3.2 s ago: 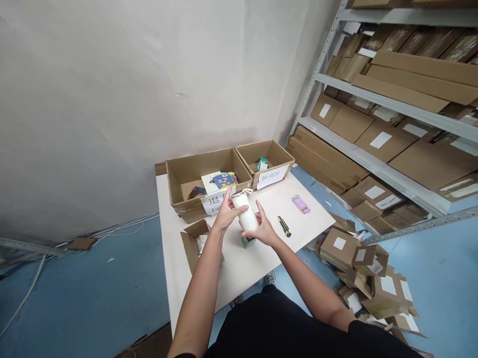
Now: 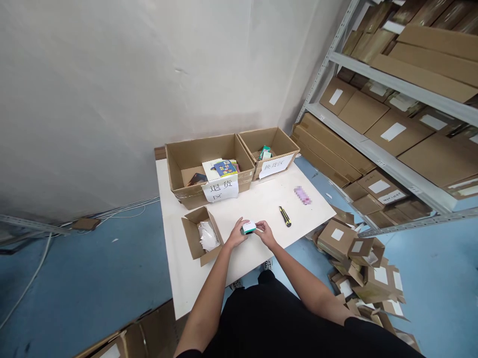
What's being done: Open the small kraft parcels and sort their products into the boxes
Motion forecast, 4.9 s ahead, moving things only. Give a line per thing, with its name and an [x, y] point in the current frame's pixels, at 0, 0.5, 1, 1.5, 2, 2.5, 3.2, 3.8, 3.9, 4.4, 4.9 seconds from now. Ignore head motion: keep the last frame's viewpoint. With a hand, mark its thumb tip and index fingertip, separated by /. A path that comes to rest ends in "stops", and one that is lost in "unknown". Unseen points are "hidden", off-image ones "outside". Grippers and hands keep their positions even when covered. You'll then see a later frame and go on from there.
small green and white product box: [249, 229] [247, 227] [245, 221] [256, 167] [267, 155] [267, 155] [267, 155] [267, 155] hidden hidden hidden
open kraft box with white packing: [202, 235] [202, 235] [202, 235] [202, 235] [202, 235] [202, 235] [203, 237] [259, 206] [284, 201] [401, 247] [383, 249]
left hand: [247, 236]/[249, 222] [247, 232]/[248, 226] [243, 225]/[239, 215] [264, 164]/[257, 156] [280, 139]/[273, 128] [243, 175]/[239, 165] [215, 266]/[211, 255] [266, 228]/[271, 225] [291, 222]/[298, 219] [419, 256]/[430, 262] [425, 258]/[439, 259]
right hand: [253, 230]/[257, 225] [253, 230]/[253, 225] [248, 223]/[249, 218] [271, 161]/[270, 157] [295, 137]/[298, 127] [263, 168]/[260, 156] [219, 258]/[216, 252] [277, 238]/[275, 224] [303, 233]/[302, 219] [442, 273]/[436, 269] [428, 283]/[432, 278]

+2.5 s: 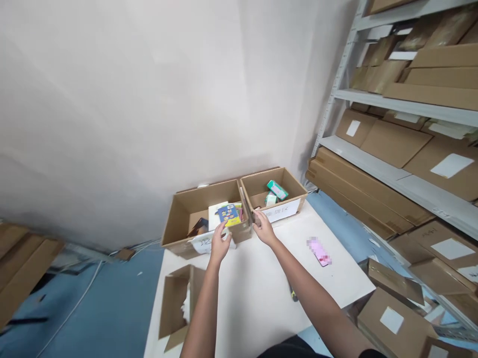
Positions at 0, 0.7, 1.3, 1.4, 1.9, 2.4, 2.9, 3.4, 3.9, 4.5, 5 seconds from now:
open kraft box with white packing: [181, 301] [192, 299] [255, 267] [287, 263] outside outside outside hidden hidden hidden hidden
left hand: [230, 233]/[228, 221] [190, 352]/[189, 332] [249, 311]/[256, 307] [285, 308]/[295, 305] outside outside [372, 326]/[379, 304] outside outside outside outside
right hand: [253, 224]/[251, 210] [197, 338]/[195, 329] [259, 334]/[263, 306] [299, 335]/[301, 307] outside outside [401, 324]/[398, 299] outside outside outside outside

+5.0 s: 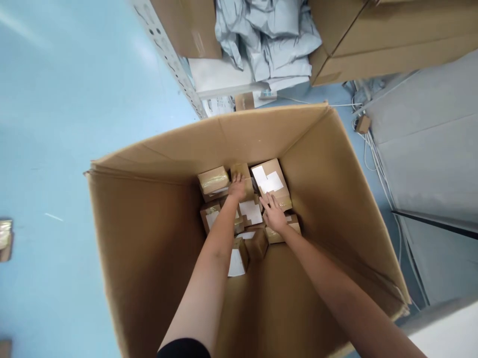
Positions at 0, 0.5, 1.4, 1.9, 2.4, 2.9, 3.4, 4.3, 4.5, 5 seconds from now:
small taped kraft parcel: [241, 179] [244, 198] [344, 249] outside outside outside outside outside outside outside
right hand: [266, 214]/[259, 197] [248, 205]/[251, 194] outside/[453, 291] unknown

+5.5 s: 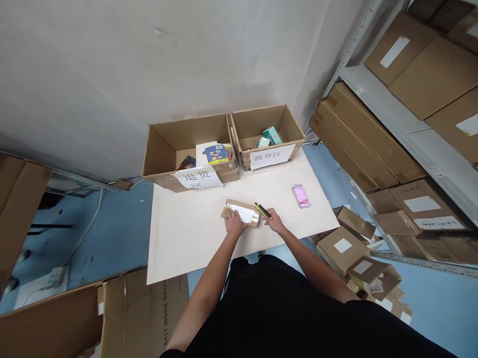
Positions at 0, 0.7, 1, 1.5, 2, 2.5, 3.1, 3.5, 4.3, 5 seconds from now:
small taped kraft parcel: [241, 213] [241, 217] [241, 217] [243, 217] [252, 216] [247, 215] [248, 211] [248, 211] [254, 212] [242, 207]
yellow and black utility knife: [263, 211] [266, 214] [268, 226] [260, 204] [266, 212] [260, 198] [272, 214] [272, 215] [269, 213] [270, 205]
left hand: [249, 223]/[235, 210] [252, 223]/[240, 212] [252, 223]/[240, 213] [241, 220]/[231, 214] [247, 231]/[257, 215] [254, 228]/[250, 211] [255, 221]/[249, 208] [255, 221]/[249, 208] [248, 208]/[245, 201] [241, 214]/[235, 207]
right hand: [264, 217]/[265, 212] [267, 218]/[266, 214] [271, 228]/[268, 224] [251, 211]/[261, 201] [260, 217]/[269, 207] [257, 207]/[262, 196] [274, 214]/[274, 215] [274, 216]/[274, 217] [264, 218]/[270, 215] [268, 203]/[269, 208]

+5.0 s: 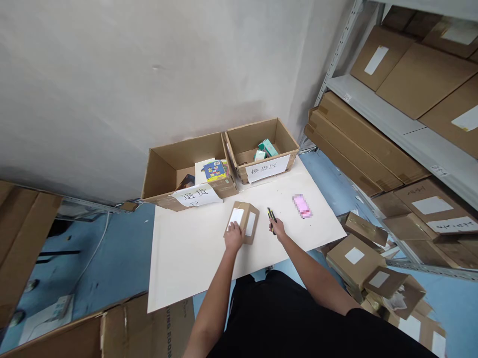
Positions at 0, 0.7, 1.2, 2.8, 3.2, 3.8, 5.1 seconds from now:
small taped kraft parcel: [243, 222] [217, 226] [202, 239] [205, 237] [209, 240] [208, 237] [213, 238]
yellow and black utility knife: [272, 218] [231, 222] [207, 241] [223, 234] [234, 229] [232, 244] [232, 218]
left hand: [242, 229]/[235, 222] [224, 248]/[220, 238] [203, 246]/[199, 229] [210, 246]/[203, 233] [209, 253]/[209, 238] [208, 247]/[212, 236] [207, 247]/[215, 237]
right hand: [268, 215]/[270, 221] [229, 220]/[230, 223] [203, 235]/[208, 238] [218, 242]/[230, 229] [230, 227]/[236, 226] [230, 235]/[233, 242] [222, 226]/[233, 223]

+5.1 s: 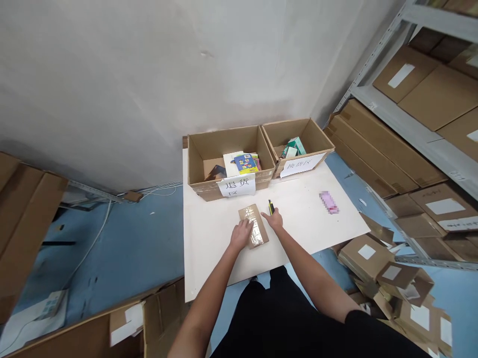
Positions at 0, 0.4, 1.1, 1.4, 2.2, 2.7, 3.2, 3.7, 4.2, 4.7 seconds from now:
yellow and black utility knife: [271, 208] [272, 214] [273, 223] [277, 231] [291, 226] stops
left hand: [248, 234]/[254, 225] [252, 238]/[252, 221] [257, 231]/[247, 220] [257, 231]/[247, 220] [249, 229]/[240, 220] [246, 233]/[239, 228] [237, 235]/[234, 225] [251, 242]/[252, 247] [255, 259]/[252, 248] [256, 257]/[252, 253]
right hand: [261, 215]/[270, 213] [263, 228]/[272, 220] [269, 218]/[274, 227] [272, 229]/[279, 237] [263, 227]/[272, 221] [255, 223]/[266, 213] [259, 225]/[260, 213] [268, 227]/[262, 221] [256, 225]/[257, 207] [257, 234]/[261, 218]

